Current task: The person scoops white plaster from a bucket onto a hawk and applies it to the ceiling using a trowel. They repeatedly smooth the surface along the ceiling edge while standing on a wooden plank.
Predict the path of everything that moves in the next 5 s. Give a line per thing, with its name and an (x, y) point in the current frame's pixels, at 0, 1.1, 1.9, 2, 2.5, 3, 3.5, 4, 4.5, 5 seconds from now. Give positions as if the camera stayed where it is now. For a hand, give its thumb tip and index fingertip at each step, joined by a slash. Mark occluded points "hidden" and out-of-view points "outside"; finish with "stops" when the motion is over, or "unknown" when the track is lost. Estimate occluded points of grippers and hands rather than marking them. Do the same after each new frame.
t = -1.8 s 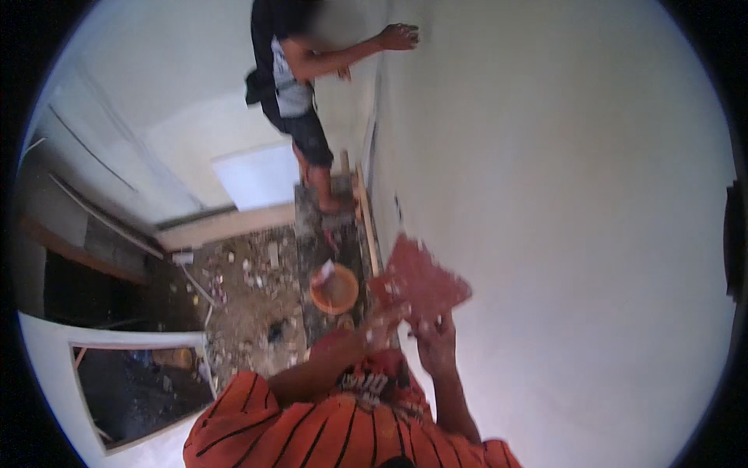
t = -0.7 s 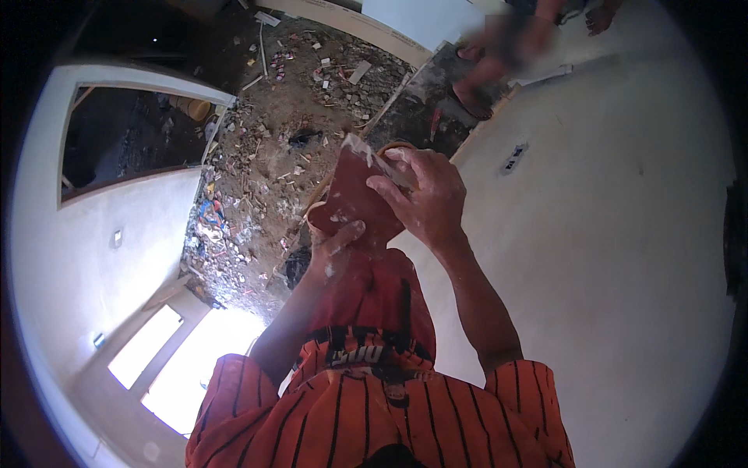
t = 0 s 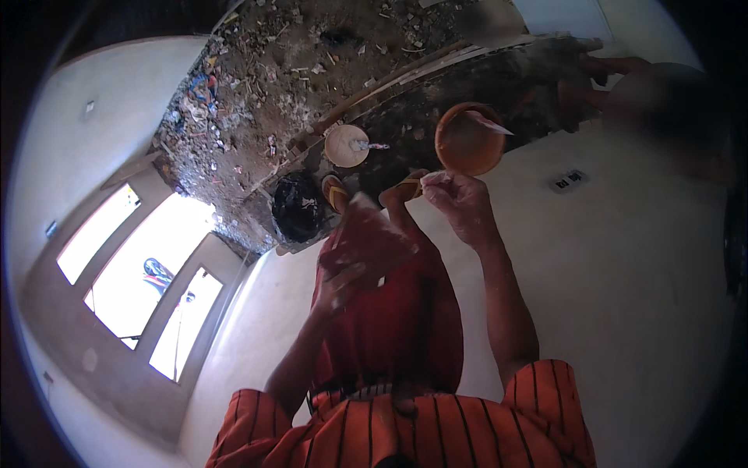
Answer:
red plastic plaster scraper (hawk): (366, 243) (295, 217) (429, 109) (428, 107) (390, 112) (348, 131) (362, 158) (489, 92) (488, 97) (492, 100)
small yellow plaster bucket: (346, 145) (346, 141) (465, 193) (467, 192) (503, 145) (495, 134) stops
dark-handled putty knife: (369, 146) (358, 139) (470, 204) (471, 204) (498, 164) (495, 148) (515, 131) (508, 127) (500, 123) (497, 132)
large orange water bucket: (470, 138) hidden (470, 134) (470, 134) (441, 129) (428, 134) stops
left hand: (358, 264)/(354, 249) (284, 227)/(292, 222) (417, 105)/(427, 105) (417, 102)/(425, 102) (375, 110)/(382, 109) (337, 130)/(342, 131) (349, 144)/(355, 147) (484, 90)/(493, 91) (484, 98)/(490, 99) (486, 98)/(495, 97)
right hand: (428, 190)/(427, 182) (362, 133)/(360, 117) (470, 204)/(484, 199) (478, 207)/(490, 201) (506, 167)/(518, 165) (490, 155)/(500, 157) (513, 132)/(515, 129) (514, 118)/(516, 118) (501, 129)/(503, 129) (500, 130)/(500, 127)

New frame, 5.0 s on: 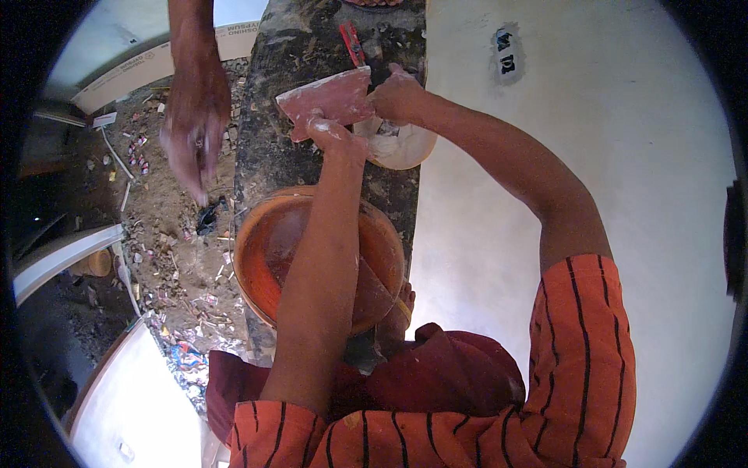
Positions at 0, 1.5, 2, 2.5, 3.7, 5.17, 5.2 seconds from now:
red plastic plaster scraper (hawk): (328, 101) (472, 133) (448, 155) (360, 139) (195, 248) (153, 248) (155, 247)
dark-handled putty knife: (387, 124) hidden hidden (432, 188) (359, 287) stops
left hand: (318, 110)/(327, 92) (425, 121)/(444, 106) (390, 144)/(413, 116) (243, 147)/(267, 76) (97, 254)/(87, 165) (80, 269)/(70, 182) (81, 268)/(71, 182)
right hand: (392, 114)/(387, 112) (490, 139)/(506, 118) (508, 177)/(519, 157) (430, 173)/(436, 145) (339, 308)/(324, 290) (333, 228)/(334, 227) (332, 226)/(333, 224)

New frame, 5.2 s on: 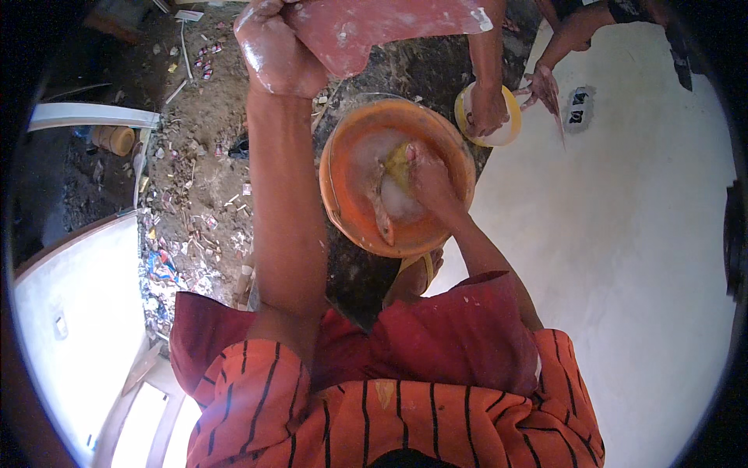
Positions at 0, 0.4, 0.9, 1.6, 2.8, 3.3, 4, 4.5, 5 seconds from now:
red plastic plaster scraper (hawk): (368, 23) (361, 6) (346, 0) (333, 5) hidden hidden hidden hidden hidden
yellow sponge: (400, 165) (396, 177) (397, 181) hidden hidden hidden hidden hidden hidden
left hand: outside outside (296, 5)/outside outside unknown
right hand: (412, 156)/(412, 157) (399, 160)/(406, 161) (401, 166)/(402, 164) (395, 179)/(390, 169) unknown

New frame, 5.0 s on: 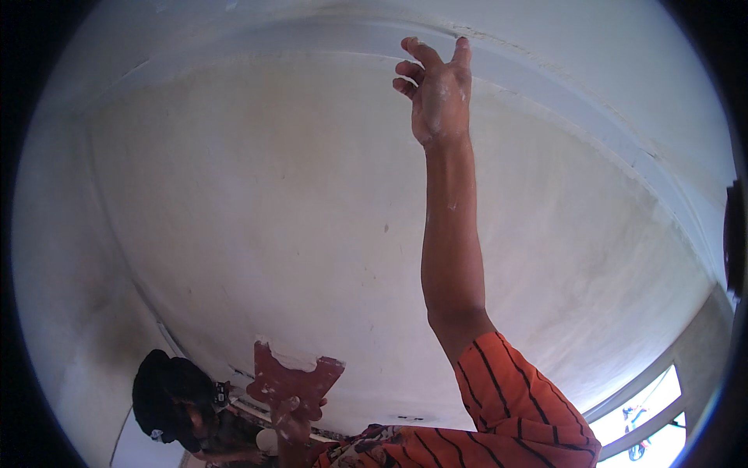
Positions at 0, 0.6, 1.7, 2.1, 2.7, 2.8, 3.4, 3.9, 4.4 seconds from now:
red plastic plaster scraper (hawk): (294, 377) (295, 366) (330, 309) (319, 321) (343, 316) (352, 315) (386, 309) (375, 312) (345, 328)
left hand: (296, 400)/(289, 373) (297, 385)/(296, 362) (298, 332)/(312, 291) (279, 328)/(299, 300) (301, 316)/(324, 296) (312, 317)/(338, 297) (350, 320)/(370, 283) (344, 318)/(360, 292) (334, 340)/(333, 312)
right hand: (415, 43)/(458, 43) (393, 53)/(459, 33) (420, 254)/(397, 243) (383, 285)/(358, 275) (409, 308)/(387, 304) (419, 316)/(397, 312) (555, 268)/(549, 244) (646, 145)/(649, 129) (624, 106)/(633, 90)

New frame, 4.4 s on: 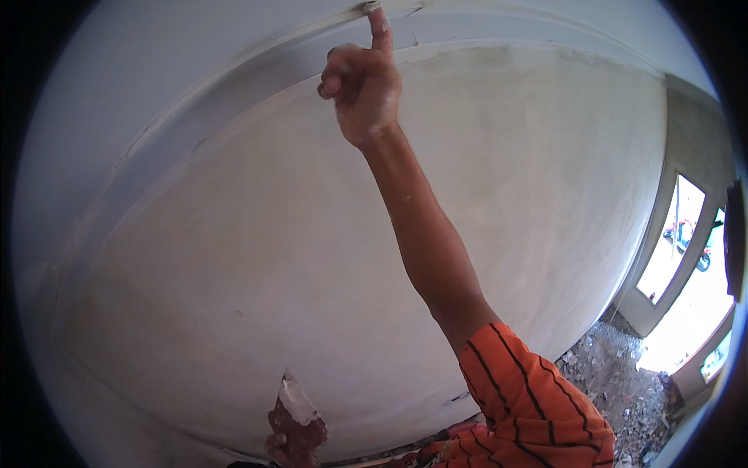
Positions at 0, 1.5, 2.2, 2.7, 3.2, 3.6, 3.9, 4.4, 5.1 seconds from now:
red plastic plaster scraper (hawk): (297, 418) (292, 404) (294, 407) (292, 407) (295, 400) (296, 409) (298, 409) (300, 409) (307, 408)
left hand: (293, 432)/(283, 410) (280, 420)/(278, 409) (280, 423)/(280, 401) (280, 421)/(278, 406) (278, 419)/(281, 397) (284, 423)/(283, 411) (287, 423)/(286, 409) (288, 423)/(286, 413) (294, 422)/(293, 409)
right hand: (351, 57)/(368, 9) (398, 94)/(445, 60) (401, 106)/(433, 62) (449, 79)/(468, 37) (434, 76)/(457, 31) (354, 109)/(361, 74) (299, 158)/(313, 129) (393, 92)/(435, 62) (400, 125)/(402, 113)

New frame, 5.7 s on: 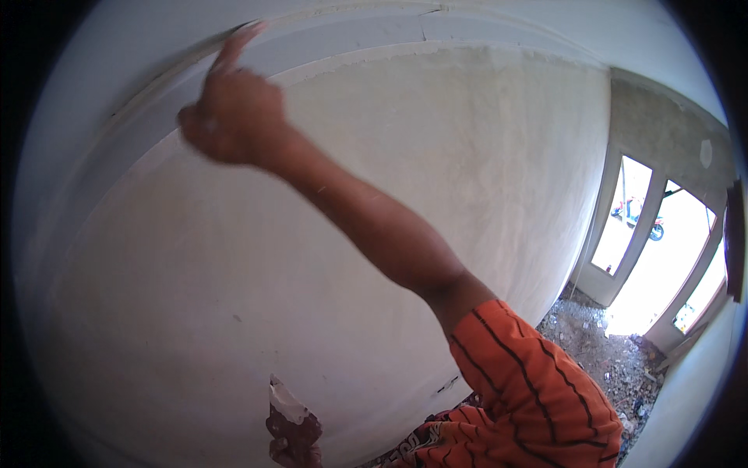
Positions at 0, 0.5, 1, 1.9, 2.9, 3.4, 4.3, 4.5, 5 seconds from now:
red plastic plaster scraper (hawk): (293, 418) (303, 420) (308, 414) (324, 442) (289, 450) (278, 438) stops
left hand: (277, 442)/(274, 419) (290, 444)/(288, 427) (293, 438)/(288, 416) outside outside/(264, 452) outside/(258, 435) (263, 460)/(252, 431) (263, 461)/(253, 429) (268, 465)/(257, 434)
right hand: (200, 116)/(259, 37) (419, 38)/outside (468, 31)/outside (319, 400)/(290, 417) (316, 407)/(304, 418) (381, 48)/(367, 24) (402, 36)/outside (417, 2)/outside (300, 9)/outside

